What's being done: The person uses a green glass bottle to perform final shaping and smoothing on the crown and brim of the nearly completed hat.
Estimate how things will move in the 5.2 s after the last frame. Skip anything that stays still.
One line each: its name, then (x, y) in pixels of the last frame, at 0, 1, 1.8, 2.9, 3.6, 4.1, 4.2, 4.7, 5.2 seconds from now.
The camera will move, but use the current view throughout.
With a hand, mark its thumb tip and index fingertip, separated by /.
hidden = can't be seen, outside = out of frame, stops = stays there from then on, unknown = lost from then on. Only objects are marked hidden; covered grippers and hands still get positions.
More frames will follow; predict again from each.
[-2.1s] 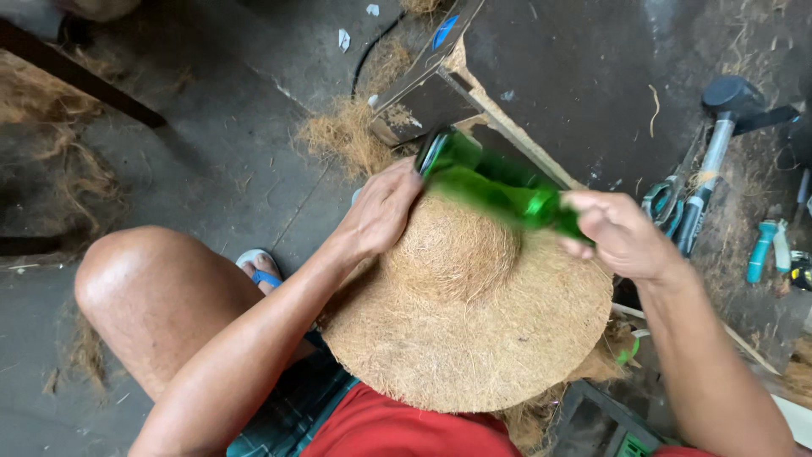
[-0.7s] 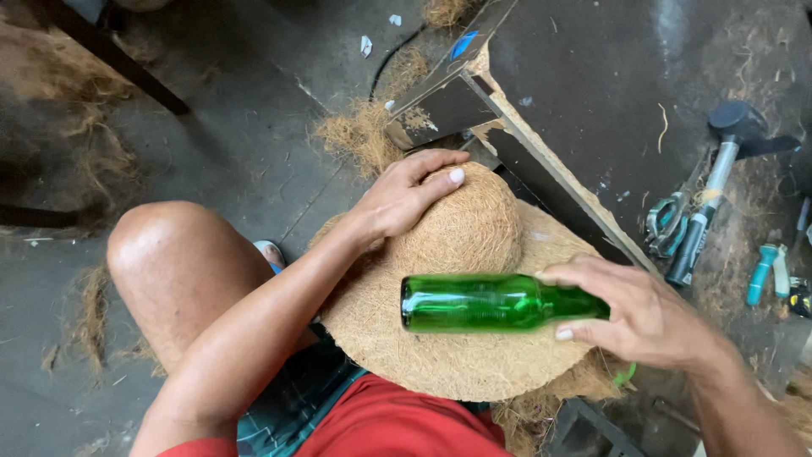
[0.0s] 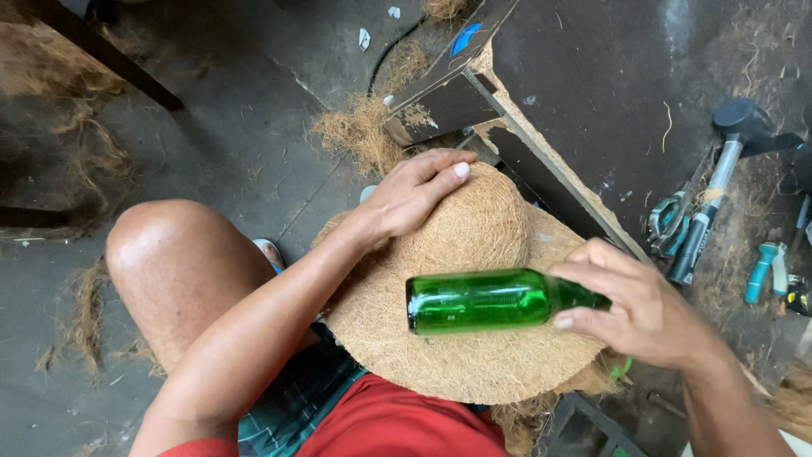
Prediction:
green glass bottle: (497, 301) (496, 284) (626, 197) (544, 221) (575, 198) (509, 318) (501, 310) (494, 319) (523, 312)
left hand: (466, 167)/(477, 155) (430, 163)/(457, 153) (444, 170)/(457, 156) (439, 164)/(467, 155) (444, 159)/(468, 156) stops
right hand: (557, 325)/(541, 275) (557, 320)/(559, 267) (619, 271)/(658, 235) (584, 294)/(590, 227) (612, 273)/(575, 242) (558, 319)/(541, 284) (555, 318)/(538, 276) (546, 345)/(538, 291) (582, 344)/(568, 296)

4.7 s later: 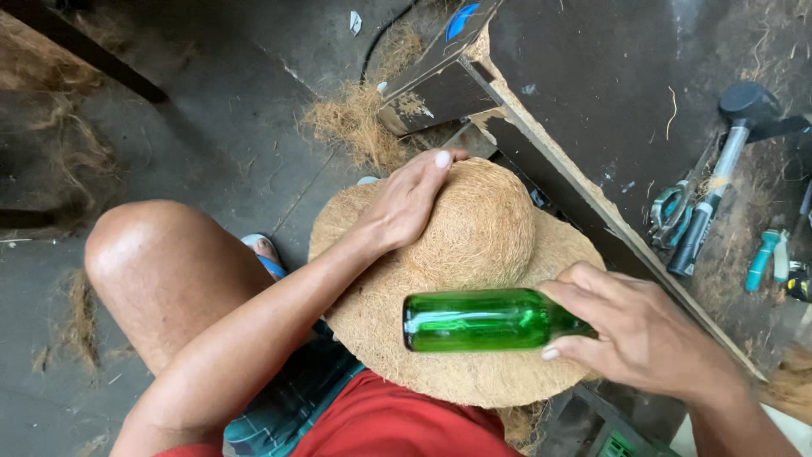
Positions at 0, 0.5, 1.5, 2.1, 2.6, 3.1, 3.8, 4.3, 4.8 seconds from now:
green glass bottle: (492, 320) (521, 312) (644, 203) (532, 318) (524, 205) (554, 187) (536, 215) (562, 285) (603, 182)
left hand: (441, 153)/(469, 154) (441, 154)/(467, 151) (479, 235)/(444, 159) (447, 162)/(461, 151) (438, 152)/(458, 143) (439, 152)/(464, 145) (442, 150)/(465, 147) (470, 197)/(459, 149) (460, 192)/(453, 147)
right hand: (546, 347)/(537, 290) (582, 345)/(568, 295) (592, 280)/(629, 246) (584, 371)/(591, 300) (610, 221)/(576, 217) (633, 238)/(599, 214) (576, 294)/(603, 216) (610, 321)/(591, 286) (609, 281)/(597, 242)

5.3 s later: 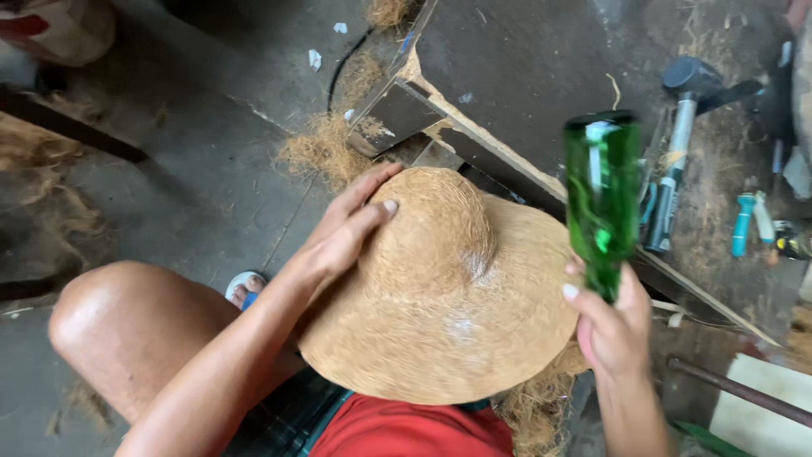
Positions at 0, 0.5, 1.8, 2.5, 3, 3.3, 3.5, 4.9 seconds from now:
green glass bottle: (601, 199) (582, 237) (494, 182) (517, 178) (518, 205) (502, 207) (501, 205) (518, 287)
left hand: (390, 208)/(399, 163) (398, 199)/(400, 162) (390, 171)/(409, 156) (379, 176)/(410, 163) (391, 187)/(415, 168) (386, 186)/(411, 167) (391, 195)/(410, 162) (399, 177)/(415, 161)
right hand: (567, 290)/(586, 247) (606, 341)/(596, 281) (570, 229)/(539, 224) (585, 210)/(542, 216) (579, 265)/(577, 206) (555, 266)/(556, 215) (553, 265)/(553, 206) (584, 334)/(576, 270)

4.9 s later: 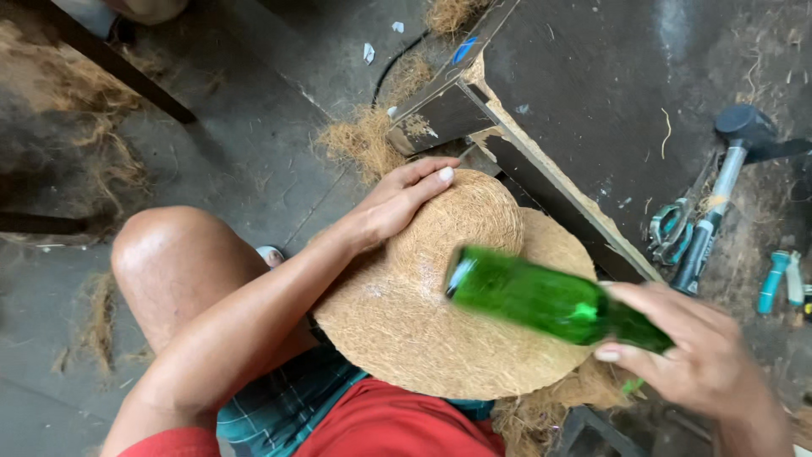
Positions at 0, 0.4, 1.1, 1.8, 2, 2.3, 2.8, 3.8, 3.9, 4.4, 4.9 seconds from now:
green glass bottle: (546, 301) (508, 226) (501, 286) (625, 215) (599, 227) (554, 288) (496, 248) (549, 259) (525, 312) (527, 203) (492, 276)
left hand: (450, 171)/(463, 160) (456, 172)/(468, 162) (457, 168)/(471, 161) (461, 183)/(462, 154) (456, 184)/(459, 162) (453, 178)/(456, 160) (457, 175)/(465, 159) (458, 173)/(466, 160) (458, 177)/(468, 160) (458, 176)/(469, 161) (445, 151)/(470, 156)
right hand: (606, 358)/(609, 293) (586, 241)/(566, 274) (568, 299)/(547, 265) (607, 284)/(619, 259) (580, 300)/(602, 273) (583, 361)/(602, 314) (587, 261)/(556, 256) (584, 306)/(563, 272) (578, 312)/(554, 282) (598, 230)/(556, 236) (567, 309)/(562, 275)

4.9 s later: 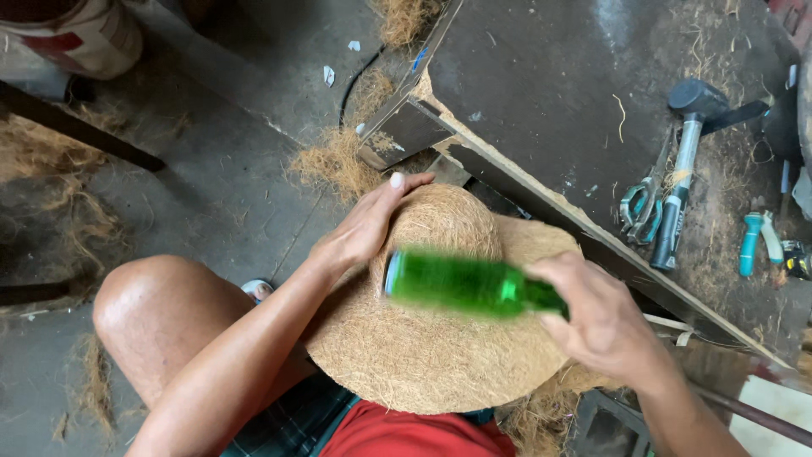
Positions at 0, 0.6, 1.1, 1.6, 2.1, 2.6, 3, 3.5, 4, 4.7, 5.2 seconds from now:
green glass bottle: (469, 284) (507, 192) (586, 195) (552, 302) (491, 257) (493, 255) (502, 220) (548, 204) (583, 237) (537, 254) (602, 229)
wide-brimmed coconut fiber hat: (444, 300) (450, 301) (445, 300) (426, 296) (433, 299) (435, 302) (436, 303) (438, 302) (445, 305) (450, 311) (458, 312)
left hand: (399, 174)/(431, 171) (406, 183)/(437, 177) (416, 218)/(417, 186) (394, 187)/(413, 171) (392, 187)/(421, 173) (427, 292)/(425, 176) (439, 298)/(425, 180) (438, 287)/(423, 182) (439, 283)/(430, 184) (434, 316)/(422, 204) (419, 300)/(409, 194)
right hand: (546, 307)/(535, 275) (563, 238)/(540, 230) (573, 270)/(588, 247) (605, 372)/(591, 323) (581, 265)/(556, 258) (543, 320)/(557, 274) (549, 281)/(553, 248) (609, 254)/(566, 251) (614, 320)/(569, 296) (600, 307)/(547, 281) (588, 300)/(607, 274)

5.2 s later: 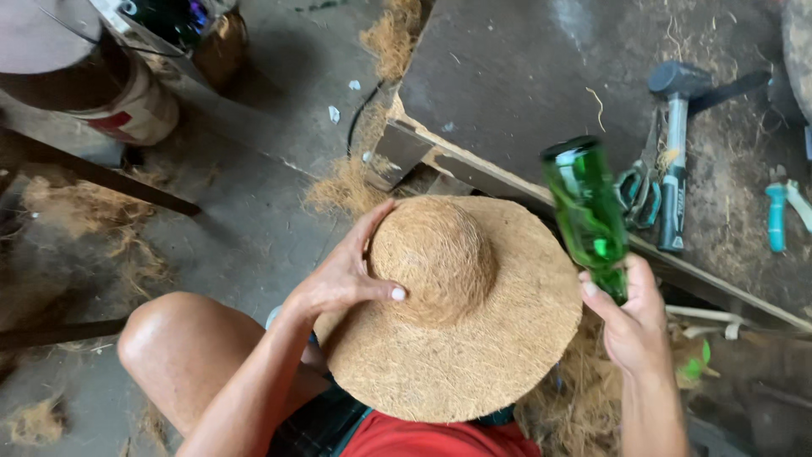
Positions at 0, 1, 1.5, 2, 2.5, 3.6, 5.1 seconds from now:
green glass bottle: (589, 215) (530, 239) (462, 290) (493, 221) (477, 235) (503, 235) (475, 227)
wide-brimmed coconut fiber hat: (447, 305) (433, 282) (425, 283) (426, 283) (430, 283) (437, 285) (428, 293)
left hand: (404, 294)/(394, 202) (395, 198)/(407, 190) (401, 197)/(413, 179) (389, 187)/(414, 179) (386, 185)/(420, 181) (382, 195)/(410, 190) (382, 184)/(418, 186)
right hand: (584, 286)/(602, 259) (563, 305)/(538, 236) (509, 313)/(498, 265) (558, 258)/(529, 210) (530, 210)/(521, 236) (566, 266)/(535, 233) (541, 224)/(514, 247)

